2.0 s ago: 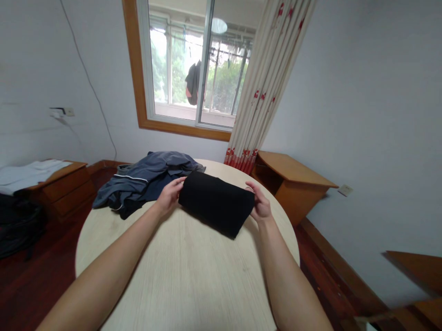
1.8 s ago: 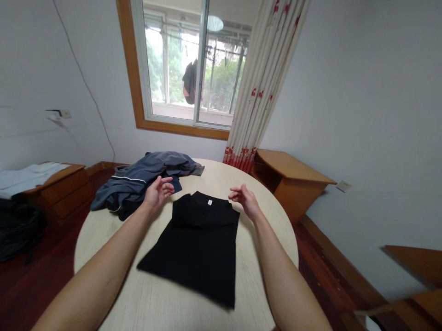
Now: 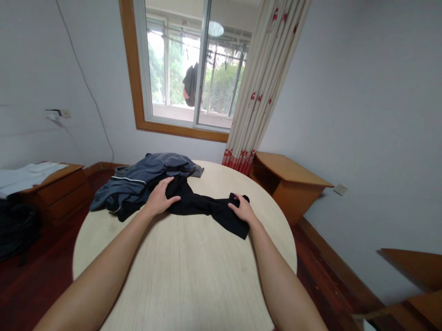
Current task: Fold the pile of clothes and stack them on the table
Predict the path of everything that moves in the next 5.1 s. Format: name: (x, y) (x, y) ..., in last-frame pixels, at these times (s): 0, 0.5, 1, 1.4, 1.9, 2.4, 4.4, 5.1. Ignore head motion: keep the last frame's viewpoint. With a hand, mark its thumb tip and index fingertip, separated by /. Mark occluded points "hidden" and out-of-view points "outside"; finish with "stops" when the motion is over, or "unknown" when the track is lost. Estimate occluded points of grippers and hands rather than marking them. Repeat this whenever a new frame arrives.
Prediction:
black polo shirt: (204, 205) (203, 216) (176, 252) (177, 251) (180, 257) (180, 254) (189, 239) (213, 222)
left hand: (179, 197)/(174, 178) (177, 202)/(182, 197) (193, 195)/(190, 191) (194, 194)/(186, 195) (197, 202)/(187, 203) (191, 195)/(180, 198) (194, 203)/(194, 201) (213, 227)/(215, 207)
right hand: (230, 204)/(233, 194) (215, 211)/(219, 213) (209, 205)/(210, 194) (217, 200)/(215, 200) (209, 215)/(206, 215) (219, 202)/(217, 202) (214, 198)/(215, 202) (219, 194)/(222, 200)

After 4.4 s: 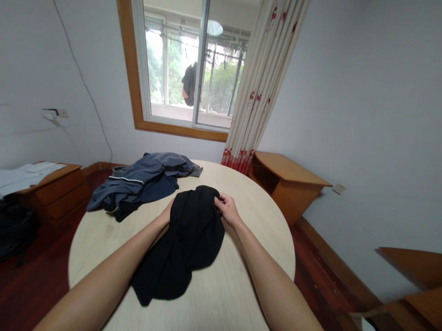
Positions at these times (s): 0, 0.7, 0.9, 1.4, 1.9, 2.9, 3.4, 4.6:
black polo shirt: (186, 239) (210, 222) (214, 219) (223, 221) (150, 157) (136, 174) stops
left hand: (192, 203)/(192, 201) (211, 226)/(213, 206) (202, 221)/(208, 208) (221, 165)/(224, 161) (142, 142)/(139, 144) (188, 204)/(183, 213) (188, 205)/(185, 215) (176, 193)/(177, 196)
right hand: (212, 197)/(213, 201) (217, 194)/(220, 200) (230, 188)/(232, 195) (266, 187)/(255, 193) (241, 186)/(236, 194) (213, 205)/(217, 211) (209, 208)/(213, 214) (210, 211)/(216, 217)

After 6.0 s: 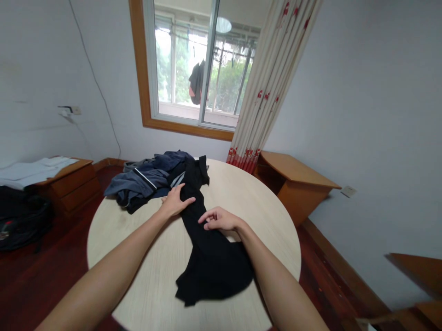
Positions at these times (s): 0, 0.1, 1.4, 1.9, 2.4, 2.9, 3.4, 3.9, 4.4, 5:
black polo shirt: (206, 241) (205, 253) (187, 254) (200, 253) (201, 237) (199, 237) (199, 263) stops
left hand: (193, 198)/(184, 184) (194, 199)/(187, 186) (194, 209)/(202, 201) (202, 203)/(205, 200) (198, 179)/(199, 176) (200, 177)/(200, 171) (213, 204)/(213, 199) (196, 189)/(201, 189) (201, 202)/(204, 202) (194, 189)/(193, 184)
right hand: (203, 229)/(198, 224) (209, 240)/(198, 237) (220, 209)/(220, 195) (234, 192)/(234, 190) (230, 196)/(227, 196) (227, 201)/(224, 196) (217, 205)/(222, 187) (221, 201)/(220, 194) (214, 214)/(212, 193) (226, 198)/(225, 196)

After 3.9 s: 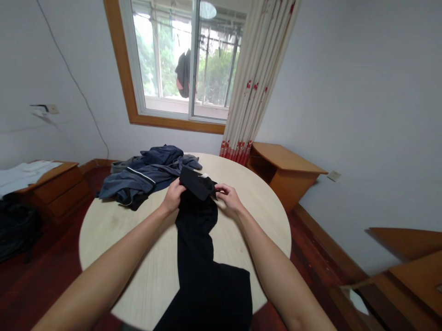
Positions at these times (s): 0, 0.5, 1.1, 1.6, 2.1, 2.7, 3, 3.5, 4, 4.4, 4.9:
left hand: (188, 185)/(193, 183) (193, 197)/(197, 197) (187, 184)/(185, 179) (189, 187)/(183, 173) (189, 187)/(184, 177) (190, 186)/(188, 178) (190, 186)/(190, 179) (194, 191)/(196, 186) (197, 194)/(200, 189) stops
right hand: (214, 193)/(213, 187) (208, 207)/(205, 187) (218, 190)/(218, 189) (207, 196)/(207, 185) (211, 191)/(211, 189) (208, 192)/(208, 190) (208, 194)/(207, 191) (205, 193)/(203, 187) stops

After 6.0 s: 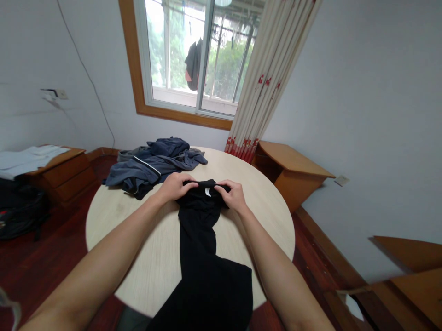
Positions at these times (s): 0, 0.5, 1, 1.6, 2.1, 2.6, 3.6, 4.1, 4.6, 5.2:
black polo shirt: (199, 253) (199, 252) (199, 252) (199, 250) (199, 244) (198, 244) (207, 228) (211, 220) (220, 196) (214, 179)
left hand: (197, 184)/(196, 184) (196, 183)/(188, 185) (189, 176)/(188, 183) (186, 193)/(187, 188) (185, 178)/(183, 175) (178, 175)/(173, 179) (164, 171)/(166, 169) (157, 163)/(161, 161) (162, 120)/(160, 118) (204, 200)/(218, 191)
right hand: (216, 186)/(214, 186) (217, 184)/(224, 192) (222, 184)/(222, 187) (229, 190)/(225, 190) (243, 175)/(238, 176) (230, 186)/(231, 190) (253, 187)/(249, 182) (264, 180)/(267, 180) (276, 142)/(280, 142) (230, 195)/(228, 191)

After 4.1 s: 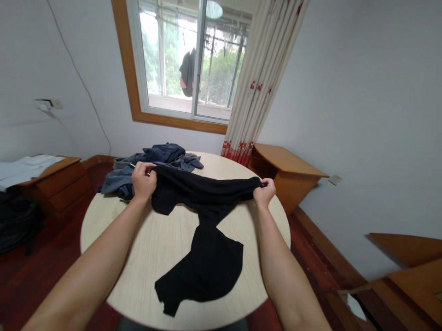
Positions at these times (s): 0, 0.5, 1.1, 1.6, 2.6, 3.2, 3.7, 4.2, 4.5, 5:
black polo shirt: (208, 223) (216, 200) (210, 183) (208, 184) (206, 179) (205, 177) (211, 188) (203, 190) (198, 187) (205, 186)
left hand: (153, 169)/(156, 167) (157, 127)/(155, 125) (200, 203)/(214, 194) (205, 211)/(212, 201) (194, 202)/(196, 199) (182, 193)/(190, 182) (201, 211)/(206, 187) (189, 193)/(193, 189) (181, 189)/(185, 179) (179, 189)/(184, 182)
right hand: (258, 181)/(262, 182) (268, 145)/(271, 144) (227, 198)/(224, 194) (211, 200)/(207, 193) (209, 198)/(207, 193) (233, 181)/(232, 185) (222, 189)/(218, 189) (217, 206)/(217, 203) (206, 218)/(204, 211) (229, 188)/(229, 189)

